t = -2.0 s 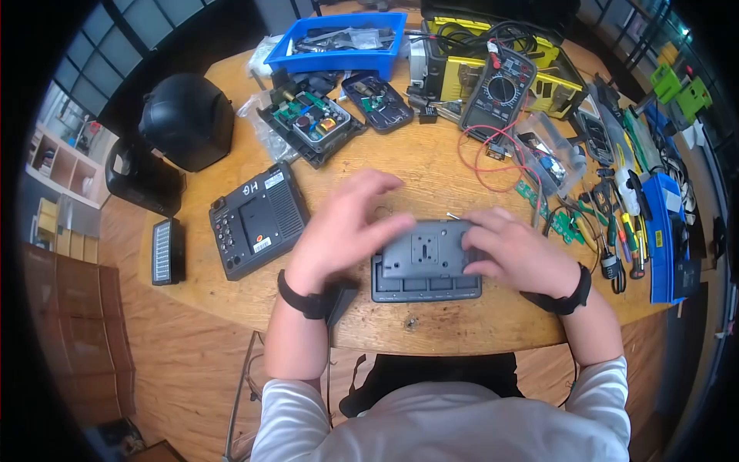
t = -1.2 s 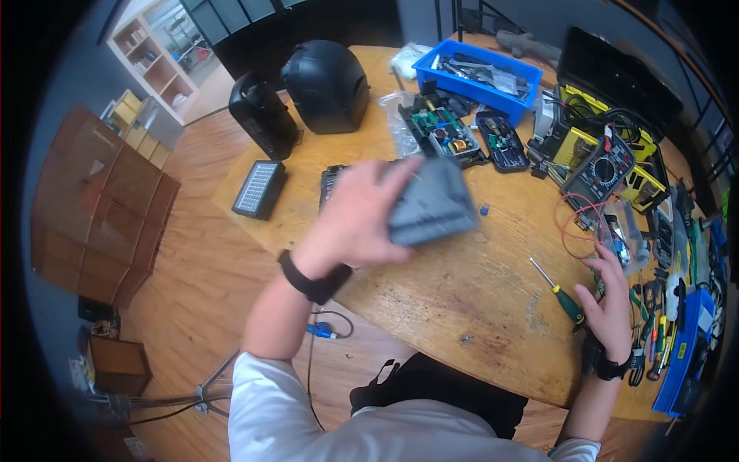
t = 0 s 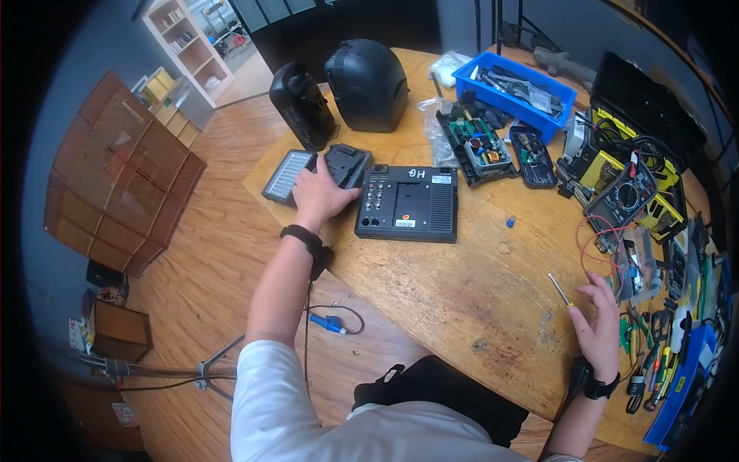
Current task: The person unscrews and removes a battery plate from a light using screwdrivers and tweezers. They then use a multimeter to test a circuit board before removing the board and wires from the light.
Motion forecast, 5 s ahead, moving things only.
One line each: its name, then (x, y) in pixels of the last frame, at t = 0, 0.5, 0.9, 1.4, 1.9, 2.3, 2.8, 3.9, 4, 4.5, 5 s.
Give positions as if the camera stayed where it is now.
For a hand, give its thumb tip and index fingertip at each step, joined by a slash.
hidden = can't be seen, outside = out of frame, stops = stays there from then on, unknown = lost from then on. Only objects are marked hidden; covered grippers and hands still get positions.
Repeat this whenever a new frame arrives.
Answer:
black monitor with connectors marked HQ: (408, 203) (408, 203) (408, 205) (416, 216) (420, 222) (421, 223) (403, 206) (403, 197) stops
left hand: (357, 192)/(318, 154) (373, 190)/(341, 186) (402, 209)/(354, 200) (400, 217)/(367, 210) (406, 223)/(365, 213) (407, 225)/(367, 221) (391, 210)/(355, 192) (375, 177)/(345, 178) (342, 148)/(316, 147) (296, 103)/(284, 77) (294, 116)/(289, 98)
right hand: (572, 312)/(582, 293) (572, 314)/(582, 295) (560, 322)/(569, 302) (535, 325)/(544, 307) (528, 326)/(536, 306) (533, 326)/(540, 308) (537, 326)/(544, 309) (524, 320)/(530, 299) (523, 320)/(529, 301) (525, 313)/(531, 300) (525, 312)/(532, 300)

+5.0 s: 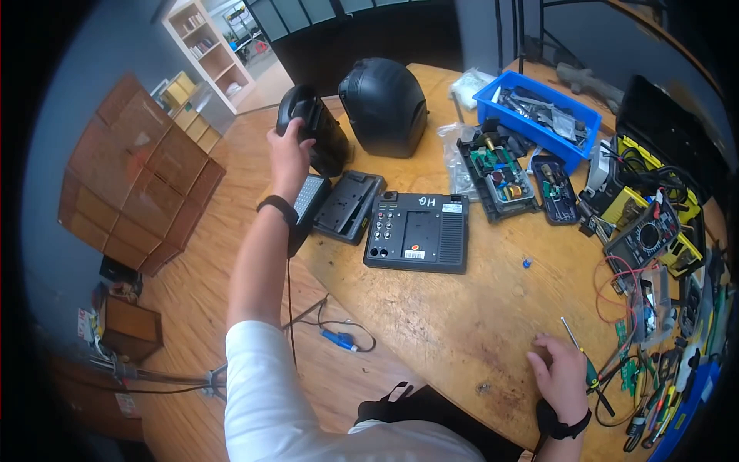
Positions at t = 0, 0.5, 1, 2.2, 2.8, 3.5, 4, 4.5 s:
black battery charger with carry handle: (315, 131) (292, 119) (492, 376) (561, 366) stops
green and yellow screwdriver: (581, 352) (581, 352) (581, 352) hidden (614, 346) (619, 356) hidden hidden
small metal wire clip: hidden hidden hidden hidden (523, 294) (530, 263) (590, 325) (593, 323)
left hand: (307, 140)/(302, 122) (255, 161)/(233, 138) (435, 372)/(439, 335) (556, 325)/(578, 285) (512, 300)/(514, 282) (519, 265)/(521, 252) (572, 322)/(581, 313) (575, 321)/(575, 316)
right hand: (533, 358)/(542, 346) (537, 360)/(545, 347) (562, 389)/(570, 369) (597, 362)/(610, 336) (604, 362)/(607, 347) (607, 370)/(614, 362) (598, 337)/(599, 327) (601, 335)/(601, 328)

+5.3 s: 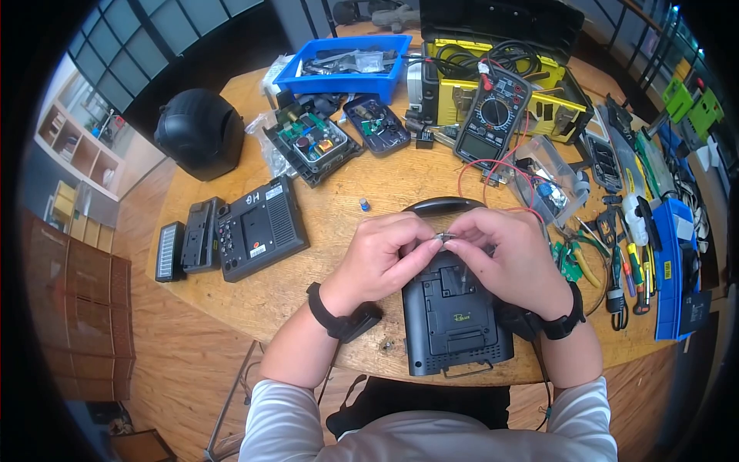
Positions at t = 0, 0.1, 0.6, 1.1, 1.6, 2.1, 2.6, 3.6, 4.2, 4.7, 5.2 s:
green and yellow screwdriver: hidden hidden hidden hidden hidden hidden (519, 252) (522, 210) (475, 223) stops
small metal wire clip: (443, 237) (445, 238) (444, 240) (442, 246) (445, 239) (449, 243) (415, 213) (396, 194) (394, 203) stops
left hand: (433, 246)/(429, 243) (432, 244)/(431, 238) (430, 238)/(431, 234) (427, 243)/(429, 238) (435, 247)/(430, 238) (444, 261)/(441, 245) (421, 226)/(416, 223) (398, 202)/(395, 176) (399, 209)/(393, 192) (401, 209)/(395, 196) (400, 208)/(399, 195)
right hand: (454, 246)/(456, 236) (453, 248)/(456, 237) (453, 249)/(457, 242) (453, 254)/(457, 247) (455, 250)/(459, 243) (462, 243)/(462, 236) (549, 201)/(550, 191) (530, 226)/(527, 202) (474, 236)/(482, 221) stops

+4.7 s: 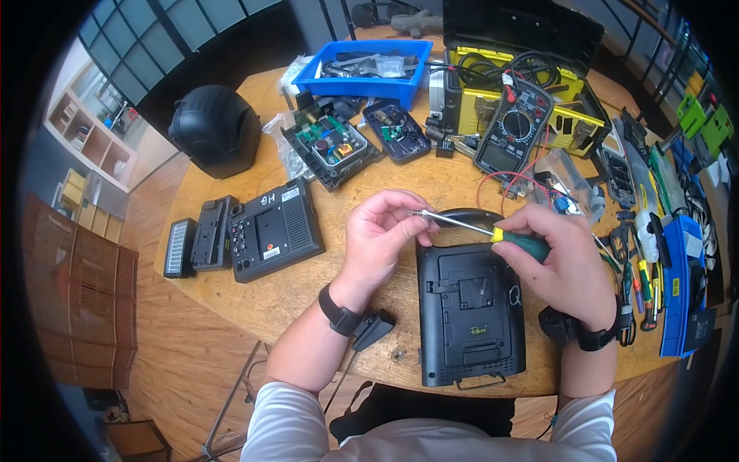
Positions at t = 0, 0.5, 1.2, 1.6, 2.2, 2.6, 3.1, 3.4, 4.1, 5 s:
green and yellow screwdriver: (499, 234) (498, 236) (497, 227) (496, 221) (490, 217) (498, 220) (501, 212) (497, 214) (492, 216) (487, 217)
small metal wire clip: (419, 214) (417, 212) (413, 212) (411, 211) (408, 209) (415, 212) (406, 198) (415, 201) (407, 198) (404, 196)
left hand: (423, 219)/(417, 206) (422, 219)/(422, 205) (420, 216)/(420, 206) (418, 217)/(418, 206) (417, 214)/(417, 204) (422, 220)/(422, 209) (412, 206)/(415, 195) (418, 210)/(424, 202) (410, 207)/(417, 201) (407, 204)/(416, 199)
right hand: (500, 249)/(508, 235) (499, 249)/(507, 235) (517, 226)/(524, 210) (511, 232)/(518, 206) (510, 226)/(513, 207) (515, 232)/(522, 213) (515, 227)/(515, 206) (511, 229)/(511, 209) (504, 232)/(504, 212) (496, 238)/(502, 212)

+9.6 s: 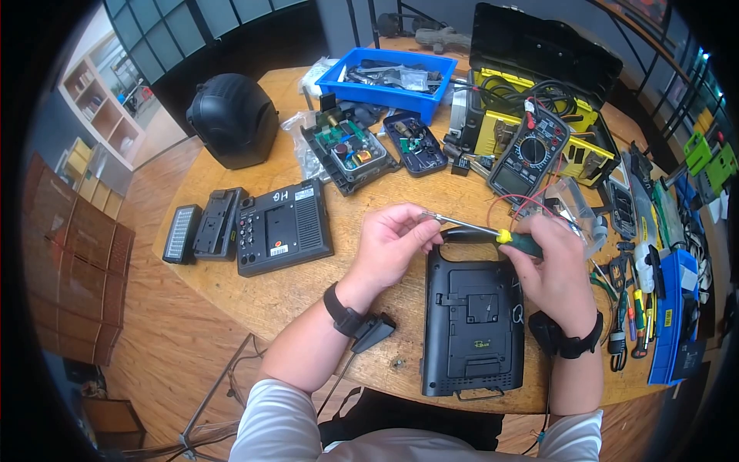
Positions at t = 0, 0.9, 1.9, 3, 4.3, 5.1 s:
green and yellow screwdriver: (505, 237) (511, 213) (512, 218) (515, 213) (513, 238) (512, 239)
small metal wire clip: (430, 214) (431, 212) (432, 217) (440, 220) (446, 228) (447, 231)
left hand: (433, 223)/(434, 222) (434, 220)/(438, 218) (436, 224)/(439, 223) (445, 227)/(449, 227) (451, 235)/(452, 238) (450, 238)/(454, 238)
right hand: (509, 251)/(516, 229) (537, 208)/(541, 203) (543, 223)/(551, 188) (557, 216)/(554, 193) (553, 251)/(550, 232) (544, 250)/(546, 226)

